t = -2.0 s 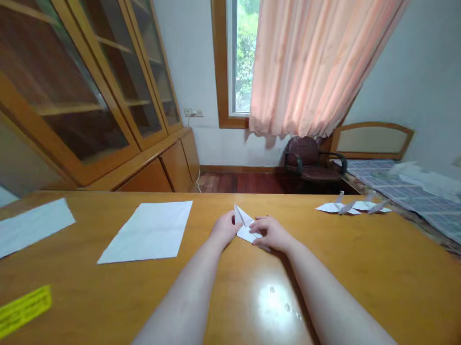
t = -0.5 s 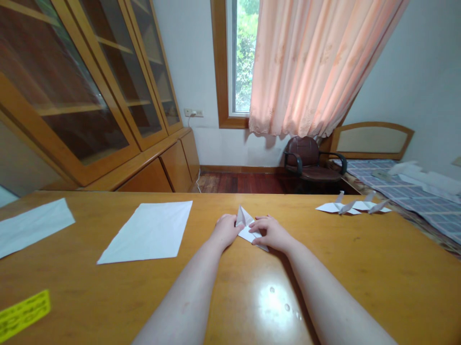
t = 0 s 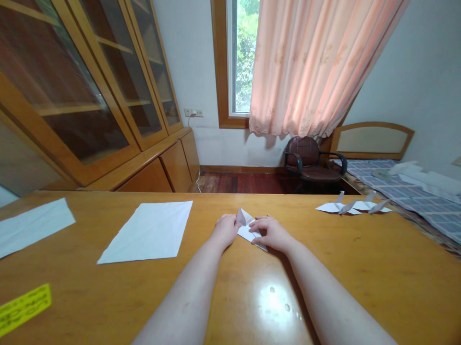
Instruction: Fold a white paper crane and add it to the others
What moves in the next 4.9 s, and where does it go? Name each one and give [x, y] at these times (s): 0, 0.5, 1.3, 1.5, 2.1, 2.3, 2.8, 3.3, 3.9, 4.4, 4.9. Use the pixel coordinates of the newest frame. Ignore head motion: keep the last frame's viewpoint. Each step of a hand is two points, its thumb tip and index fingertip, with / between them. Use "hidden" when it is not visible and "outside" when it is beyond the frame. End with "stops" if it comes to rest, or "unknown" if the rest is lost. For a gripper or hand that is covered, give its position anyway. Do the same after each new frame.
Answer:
partly folded white paper crane: [246, 227] [245, 225] [246, 226] [246, 226] [245, 226] [245, 226] [245, 221] [246, 219] stops
left hand: [240, 224]/[240, 224] [237, 224]/[231, 204] [238, 224]/[242, 218] [238, 224]/[241, 218] [234, 222]/[238, 213] [237, 223]/[238, 213] [247, 229]/[239, 212] [240, 222]/[242, 220] [238, 213]/[232, 198] [243, 216]/[232, 199] [240, 218]/[237, 201]
right hand: [252, 245]/[250, 232] [252, 244]/[250, 233] [252, 244]/[250, 233] [252, 244]/[250, 232] [251, 245]/[250, 233] [252, 250]/[249, 232] [254, 234]/[250, 224] [255, 227]/[251, 226] [259, 222]/[257, 226] stops

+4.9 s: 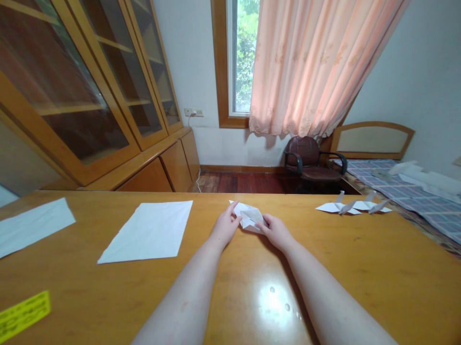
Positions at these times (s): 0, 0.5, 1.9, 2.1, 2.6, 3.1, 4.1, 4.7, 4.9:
partly folded white paper crane: [249, 218] [249, 220] [249, 224] [251, 225] [251, 224] [252, 228] stops
left hand: [240, 217]/[237, 201] [239, 220]/[238, 210] [240, 222]/[241, 214] [246, 222]/[248, 218] [250, 230]/[249, 232] [250, 235]/[249, 237] [248, 238]/[248, 218] stops

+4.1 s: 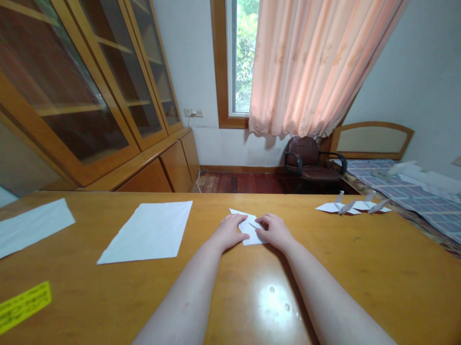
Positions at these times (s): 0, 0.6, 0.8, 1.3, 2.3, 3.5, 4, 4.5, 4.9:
left hand: [248, 238]/[248, 218] [248, 238]/[249, 218] [248, 238]/[249, 218] [248, 238]/[248, 218] [248, 236]/[249, 220] [252, 244]/[251, 221] [252, 233]/[253, 230] [248, 228]/[248, 231] [247, 232]/[247, 232]
right hand: [258, 230]/[256, 223] [260, 223]/[257, 223] [261, 222]/[257, 223] [261, 223]/[259, 223] [262, 222]/[256, 221] [259, 225]/[255, 222] [258, 222]/[255, 222] stops

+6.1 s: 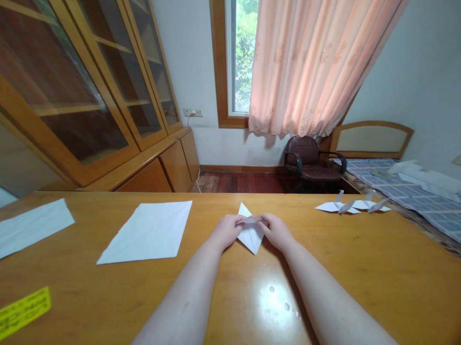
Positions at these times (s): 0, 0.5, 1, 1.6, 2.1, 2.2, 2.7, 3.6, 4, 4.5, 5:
partly folded white paper crane: [251, 230] [251, 230] [252, 232] [255, 233] [258, 232] [258, 232] [258, 233] [259, 235] [258, 235] [260, 228] [258, 222]
left hand: [245, 226]/[250, 224] [245, 229]/[252, 226] [246, 230]/[255, 226] [247, 222]/[254, 225] [245, 231]/[257, 225] [246, 231]/[258, 225] [251, 232]/[259, 230] [250, 234]/[258, 226] [251, 234]/[258, 226] [250, 237]/[258, 226] [252, 235]/[253, 221]
right hand: [259, 224]/[255, 222] [260, 225]/[256, 226] [260, 227]/[254, 225] [260, 223]/[258, 223] [262, 221]/[259, 219] [262, 221]/[259, 220] [257, 227]/[259, 213] [256, 229]/[261, 206] [257, 227]/[261, 207] [261, 223]/[265, 206] [269, 217]/[270, 211]

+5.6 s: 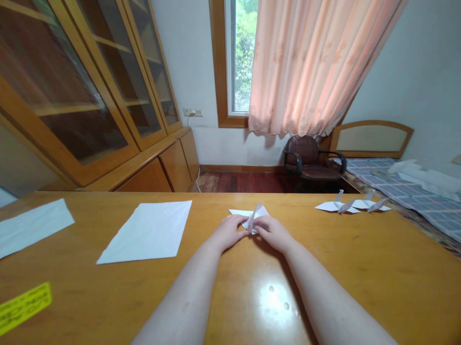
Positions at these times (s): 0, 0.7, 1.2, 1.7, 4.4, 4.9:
right hand: [257, 229]/[249, 228] [250, 236]/[245, 219] [254, 227]/[249, 228] [260, 225]/[258, 220] [255, 233]/[252, 214] [255, 231]/[252, 216]

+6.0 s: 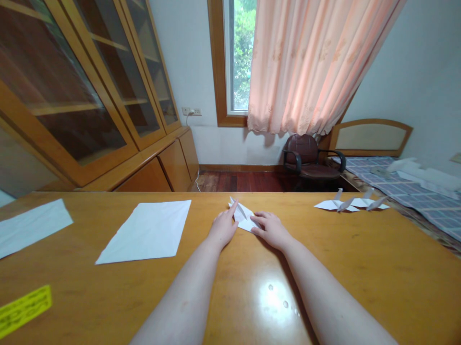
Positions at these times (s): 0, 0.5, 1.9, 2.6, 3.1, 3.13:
left hand: [237, 222]/[237, 201] [243, 227]/[248, 218] stops
right hand: [252, 230]/[250, 218] [251, 230]/[249, 217] [256, 221]/[255, 226] [256, 221]/[255, 224] stops

